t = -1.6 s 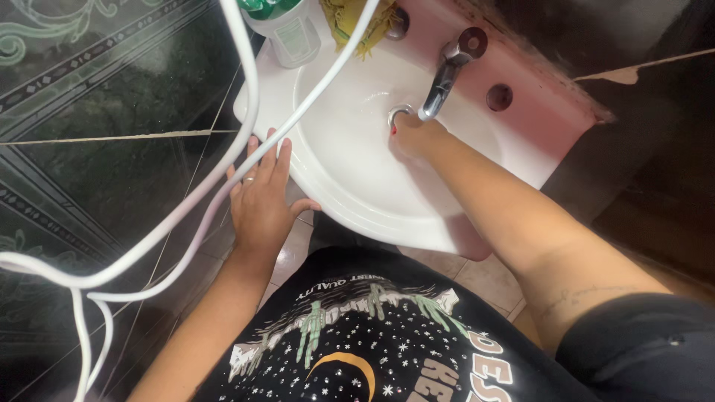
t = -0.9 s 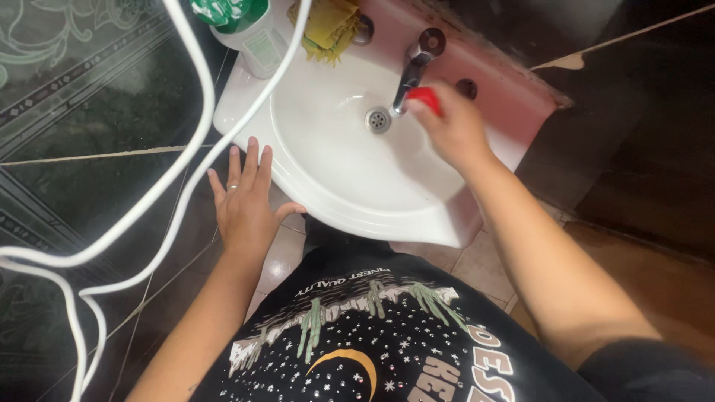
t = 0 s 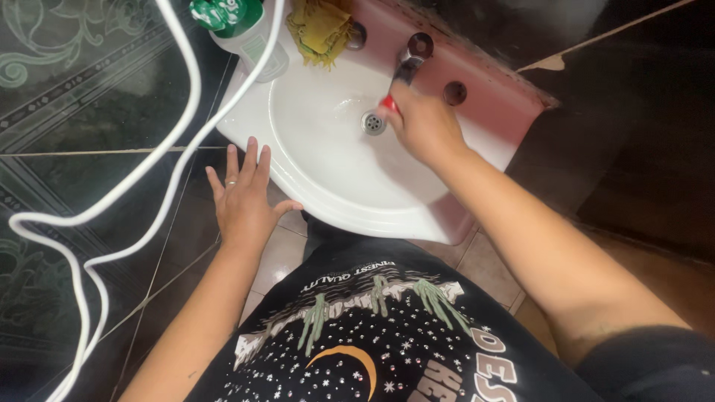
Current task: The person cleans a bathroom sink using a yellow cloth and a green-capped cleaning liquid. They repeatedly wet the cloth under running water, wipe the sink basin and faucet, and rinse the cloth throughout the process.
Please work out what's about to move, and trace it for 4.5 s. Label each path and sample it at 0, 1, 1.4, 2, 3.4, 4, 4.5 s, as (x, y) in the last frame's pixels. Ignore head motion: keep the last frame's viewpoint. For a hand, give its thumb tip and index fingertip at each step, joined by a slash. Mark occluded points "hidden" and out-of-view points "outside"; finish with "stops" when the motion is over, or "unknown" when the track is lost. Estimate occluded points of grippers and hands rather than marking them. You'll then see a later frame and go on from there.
red U-shaped brush: (389, 105) (486, 97) (495, 101) stops
white bottle with green cap: (248, 38) (248, 38) (248, 38) (248, 38) (248, 38) (224, 36) (175, 41)
chrome faucet handle: (420, 46) (409, 37) (422, 46) stops
left hand: (302, 210)/(265, 149) (412, 40)/(402, 38) (359, 122)/(370, 123) (278, 140)/(283, 131) (270, 125)/(252, 106) (256, 45)/(215, 23) (218, 57)/(162, 24)
right hand: (387, 109)/(402, 103) (470, 115)/(476, 113) (393, 108)/(385, 109) (366, 126)/(349, 131) (385, 121)/(381, 110) (340, 145)/(333, 145) (246, 163)/(241, 100)

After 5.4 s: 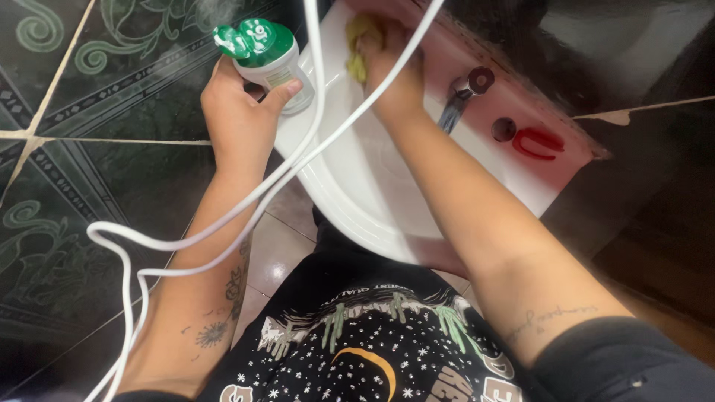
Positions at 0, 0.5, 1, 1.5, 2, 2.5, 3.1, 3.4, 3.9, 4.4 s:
yellow cloth: (363, 45) (392, 141) (409, 130) (336, 154) (351, 177) (422, 138) (318, 109) (327, 174) (422, 201) (443, 192)
white bottle with green cap: (271, 65) (318, 21) (355, 12) (363, 25) (351, 21) stops
left hand: (298, 86)/(264, 58) (338, 39)/(306, 11) (363, 17)/(344, 8) (354, 22)/(331, 4) (302, 125)/(278, 99) (293, 134)/(272, 105) (286, 150)/(267, 126) (294, 158)/(275, 133) (292, 180)/(275, 157) (293, 207)/(278, 184)
right hand: (359, 74)/(368, 30) (413, 131)/(401, 131) (424, 131)/(424, 120) (345, 167)/(337, 158) (356, 185)/(355, 180) (442, 131)/(447, 118) (308, 134)/(307, 118) (326, 203)/(318, 189) (447, 218)/(447, 214) (474, 236)/(457, 231)

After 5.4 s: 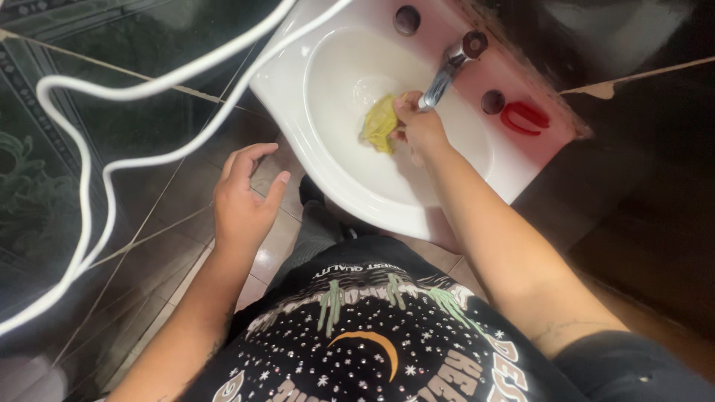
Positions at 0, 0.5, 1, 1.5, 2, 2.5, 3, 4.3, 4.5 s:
yellow cloth: (382, 123) (396, 99) (380, 132) (425, 72) (425, 75) (405, 85) (416, 122) (440, 113) (445, 106)
left hand: (285, 174)/(271, 147) (275, 167)/(263, 136) (326, 138)/(325, 108) (412, 58)/(418, 79) (412, 49)/(418, 74) (402, 64)/(404, 79) (398, 101)/(406, 111) (426, 123)/(432, 96) (424, 122)/(432, 95)
right hand: (405, 102)/(404, 101) (422, 103)/(422, 92) (398, 119)/(400, 118) (430, 81)/(440, 62) (436, 70)/(434, 56) (412, 92)/(405, 74) (422, 135)/(427, 125) (456, 81)/(480, 51) (458, 94)/(480, 61)

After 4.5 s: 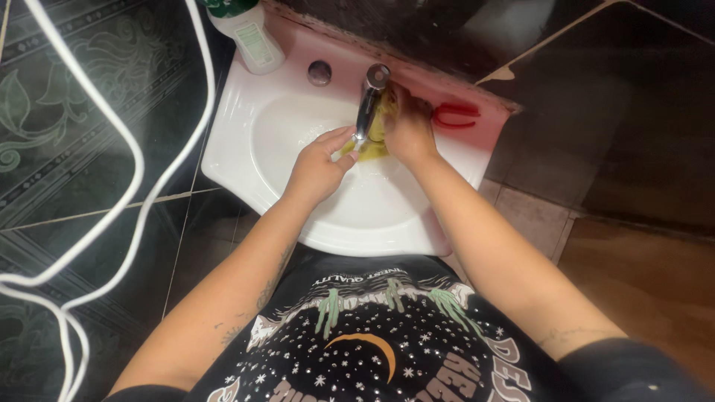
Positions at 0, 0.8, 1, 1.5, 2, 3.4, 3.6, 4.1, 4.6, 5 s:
yellow cloth: (379, 128) (369, 84) (369, 73) (368, 85) (379, 95) (397, 134) (369, 147) (396, 137) (352, 156) (352, 158)
left hand: (355, 154)/(354, 127) (355, 158)/(357, 133) (354, 160)/(356, 134) (351, 154)/(351, 131) (343, 148)/(340, 126) (327, 178)/(324, 156) (329, 182)/(326, 160) stops
right hand: (387, 115)/(394, 80) (362, 80)/(367, 62) (367, 64)/(368, 55) (361, 74)/(372, 63) (383, 90)/(390, 75) (413, 129)/(427, 102) (385, 113)/(384, 92) (413, 116)/(406, 97) (350, 160)/(349, 145) (367, 148)/(371, 140)

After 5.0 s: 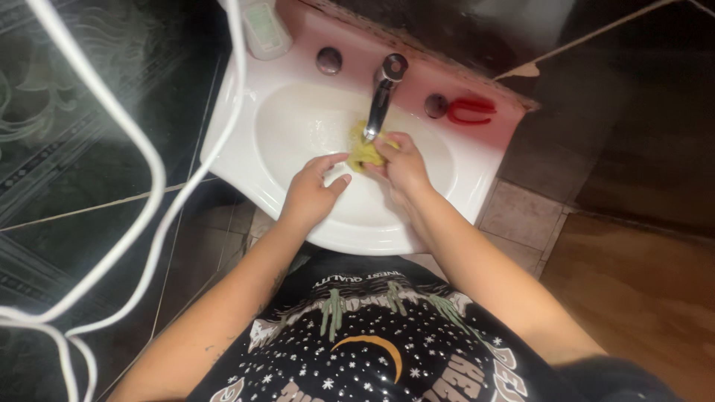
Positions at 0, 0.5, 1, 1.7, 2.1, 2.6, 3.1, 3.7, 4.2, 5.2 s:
yellow cloth: (364, 151) (400, 120) (390, 123) (358, 148) (390, 132) (370, 133) (324, 153) (353, 150) (322, 82) (311, 103)
white bottle with green cap: (261, 25) (261, 25) (261, 25) (261, 25) (261, 25) (261, 25) (275, 19) (238, 94) (230, 144) (207, 122)
left hand: (347, 178)/(344, 156) (315, 158)/(309, 135) (331, 167)/(327, 145) (328, 153)/(324, 131) (333, 132)/(331, 110) (357, 167)/(367, 149) (301, 58)/(241, 14) (266, 100)/(238, 86) (260, 155)/(236, 136) (242, 134)/(216, 114)
right hand: (380, 142)/(384, 134) (428, 77)/(428, 63) (402, 105)/(411, 80) (361, 146)/(363, 134) (400, 128)/(406, 116) (373, 162)/(370, 152) (350, 150)/(342, 147) (335, 65)/(342, 46) (313, 31)/(294, 5) (295, 83)/(269, 39)

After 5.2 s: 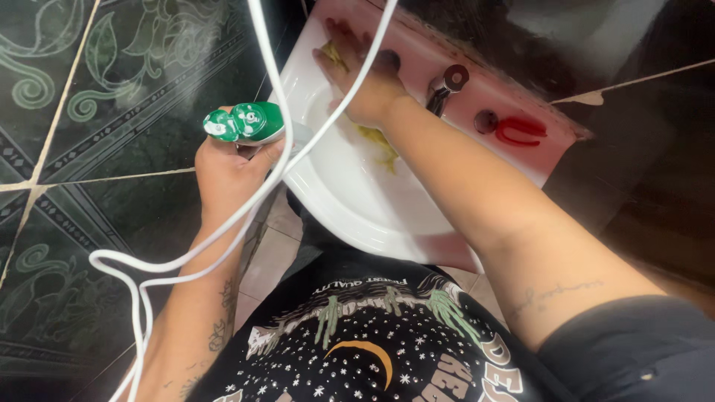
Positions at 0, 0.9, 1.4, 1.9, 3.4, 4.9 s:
yellow cloth: (355, 112) (384, 163) (392, 138) (391, 149) (434, 165) (438, 131)
white bottle with green cap: (259, 130) (268, 102) (315, 79) (327, 80) (303, 73) (303, 73)
left hand: (290, 143)/(267, 121) (296, 111)/(261, 81) (325, 55)/(305, 59) (329, 60)/(320, 59) (317, 214)/(306, 185) (388, 158)/(386, 142)
right hand: (341, 90)/(321, 45) (393, 110)/(396, 87) (369, 165)/(372, 155) (417, 147)/(414, 132) (443, 218)/(439, 210) (450, 121)/(456, 104)

